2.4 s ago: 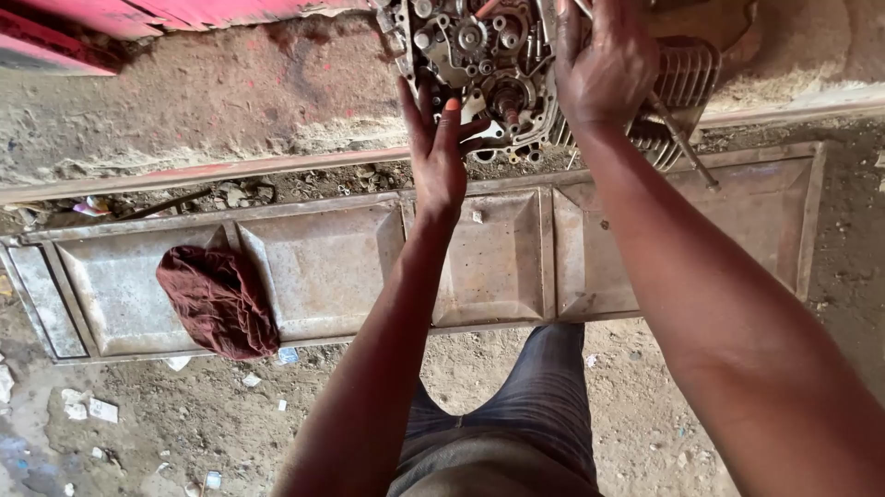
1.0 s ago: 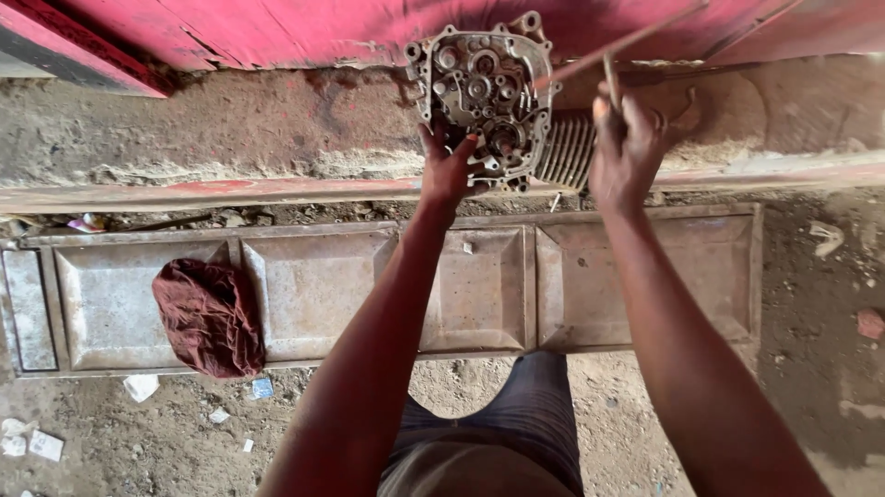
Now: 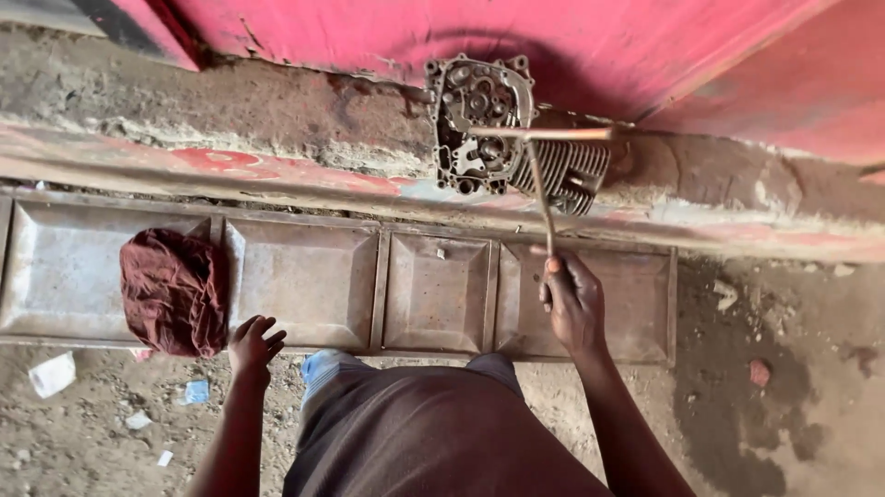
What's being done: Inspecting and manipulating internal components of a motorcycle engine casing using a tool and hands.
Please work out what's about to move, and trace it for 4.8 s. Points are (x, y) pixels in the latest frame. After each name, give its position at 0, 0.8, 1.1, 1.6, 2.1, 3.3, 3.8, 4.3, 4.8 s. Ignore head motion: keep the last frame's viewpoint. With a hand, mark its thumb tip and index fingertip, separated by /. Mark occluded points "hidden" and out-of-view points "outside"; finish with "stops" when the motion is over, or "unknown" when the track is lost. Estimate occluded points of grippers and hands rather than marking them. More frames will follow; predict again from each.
metal T-handle socket wrench: (541, 196) (505, 188) (506, 189) (506, 184) (502, 188) (508, 181) (561, 116) (534, 105) (528, 114)
small dark oil pump: (456, 108) (456, 108) (456, 108) (456, 108) (456, 108) (456, 108) (456, 108) (467, 99) (450, 130)
left hand: (264, 317)/(260, 316) (282, 354)/(280, 346) (277, 327)/(274, 319) (279, 378)/(275, 372) (277, 353)/(273, 346) (296, 329)/(294, 324) (475, 133)/(475, 104) (481, 125)/(499, 77) (468, 144)/(463, 109)
right hand: (552, 259)/(533, 259) (525, 243)/(523, 225) (521, 237)/(521, 219) (517, 231)/(516, 216) (514, 233)/(513, 217) (519, 229)/(515, 215) (536, 127)/(539, 133) (506, 128)/(514, 124) (509, 135)/(513, 132)

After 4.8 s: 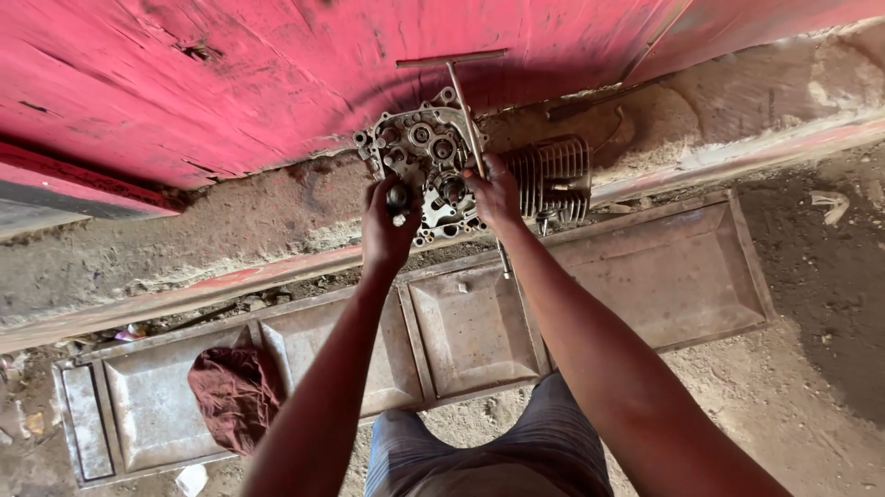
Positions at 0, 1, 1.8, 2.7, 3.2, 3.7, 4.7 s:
metal T-handle socket wrench: (474, 146) (478, 156) (476, 153) (474, 152) (474, 150) (497, 144) (476, 255)
small dark oil pump: (398, 197) (415, 249) (433, 221) (436, 212) (439, 210) (438, 213) (432, 217)
left hand: (417, 210)/(398, 177) (391, 252)/(413, 227) (449, 234)/(422, 201) (449, 222)/(423, 193) (461, 214)/(424, 189) (447, 230)/(423, 198) (440, 232)/(421, 208)
right hand: (463, 175)/(466, 170) (465, 178)/(469, 169) (462, 183)/(463, 173) (465, 184)/(466, 175) (467, 182)/(467, 175) (490, 181)/(484, 177) (495, 284)/(487, 277)

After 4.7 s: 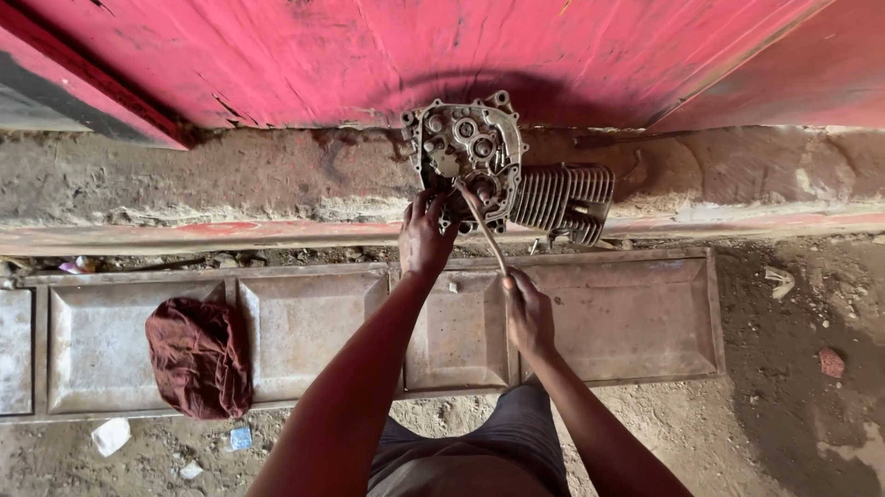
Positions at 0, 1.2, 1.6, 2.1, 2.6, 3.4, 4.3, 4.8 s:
metal T-handle socket wrench: (495, 251) (521, 289) (506, 277) (505, 277) (500, 258) (541, 305) stops
left hand: (459, 224)/(446, 197) (460, 229)/(448, 196) (458, 226)/(446, 193) (462, 227)/(446, 192) (462, 225)/(449, 196) (480, 228)/(462, 194) (480, 247)/(468, 205) (490, 231)/(478, 192)
right hand: (508, 282)/(500, 275) (533, 318)/(522, 312) (526, 311)/(518, 301) (523, 311)/(514, 301) (511, 289)/(504, 277) (548, 339)/(537, 328) stops

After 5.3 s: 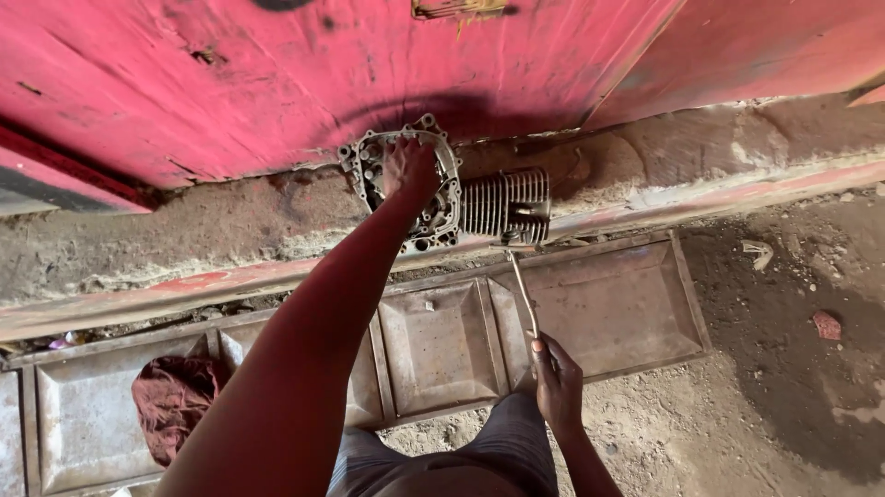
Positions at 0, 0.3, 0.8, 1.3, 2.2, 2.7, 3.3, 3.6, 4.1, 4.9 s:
metal T-handle socket wrench: (530, 306) (538, 306) (532, 307) (521, 305) (515, 303) (409, 265) (354, 314) (360, 315) (371, 308) (372, 322)
small metal bolt: hidden hidden (434, 162) (393, 220) (400, 213) hidden hidden hidden hidden hidden
small metal bolt: hidden hidden hidden hidden hidden hidden hidden (431, 178) (424, 227) (420, 229)
left hand: (420, 172)/(435, 145) (442, 180)/(439, 151) (445, 166)/(443, 163) (392, 230)/(385, 222) (409, 214)/(405, 207) (397, 239)/(410, 223) (327, 280)/(351, 273) (332, 283)/(353, 277) (352, 277)/(372, 271) (352, 290)/(373, 285)
right hand: (537, 346)/(527, 333) (542, 348)/(533, 336) (538, 348)/(529, 337) (525, 339)/(519, 327) (520, 342)/(515, 327) (423, 287)/(420, 273) (422, 197)/(419, 174) (427, 184)/(431, 175) (427, 234)/(429, 224) (421, 235)/(421, 231)

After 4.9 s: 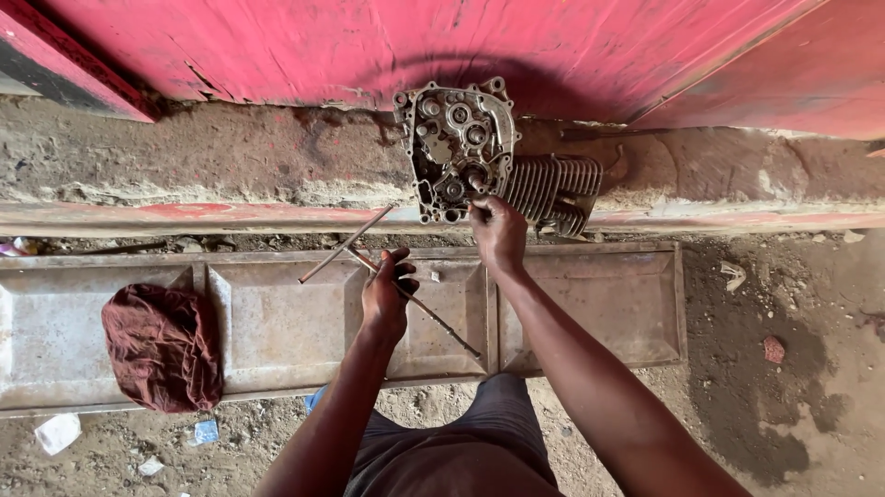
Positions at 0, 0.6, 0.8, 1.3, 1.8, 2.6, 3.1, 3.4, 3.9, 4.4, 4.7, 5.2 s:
metal T-handle socket wrench: (400, 289) (401, 294) (395, 295) (382, 309) (389, 304) (383, 314) (400, 299) (533, 274) (489, 256) (477, 250) (481, 244) (542, 249)
small metal bolt: hidden hidden hidden (492, 154) (464, 227) (438, 202) hidden hidden hidden hidden hidden hidden
left hand: (385, 252)/(405, 251) (386, 256)/(405, 255) (379, 260)/(398, 258) (361, 274)/(382, 271) (371, 270)/(391, 267) (364, 277)/(384, 275) (383, 261)/(405, 259) (556, 285)/(568, 263) (594, 295)/(568, 246) (576, 272)/(559, 241) (570, 258)/(556, 238) (554, 210)/(561, 204)
right hand: (470, 209)/(471, 203) (454, 206)/(472, 198) (485, 199)/(499, 196) (491, 159)/(498, 153) (458, 234)/(469, 219) (434, 210)/(434, 204) (446, 282)/(444, 270) (571, 338)/(600, 242) (538, 340)/(529, 317) (508, 348)/(502, 323) (510, 345)/(507, 321) (588, 232)/(576, 219)

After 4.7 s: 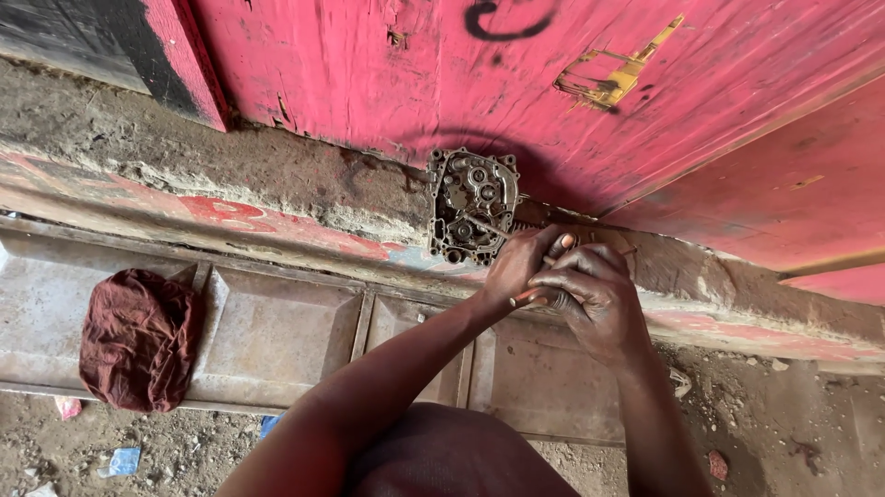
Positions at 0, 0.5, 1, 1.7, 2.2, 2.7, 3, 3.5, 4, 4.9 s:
metal T-handle socket wrench: (509, 236) (555, 241) (556, 235) (535, 203) (536, 203) (536, 202) (531, 194) (536, 178) (551, 185) (502, 211)
left hand: (567, 266)/(557, 254) (561, 225)/(564, 226) (551, 232)/(548, 232) (514, 207)/(545, 194) (542, 191)/(532, 206) (541, 197)/(529, 217) (531, 192)/(520, 215) (535, 187)/(538, 190) (552, 195)/(529, 212) (531, 221)/(523, 231)
right hand: (532, 291)/(530, 278) (595, 211)/(588, 203) (593, 213)/(587, 196) (558, 199)/(610, 238) (507, 256)/(530, 281) (568, 221)/(612, 260) (551, 216)/(609, 256) (525, 193)/(530, 193) (532, 168)/(537, 153) (530, 225)/(497, 198)

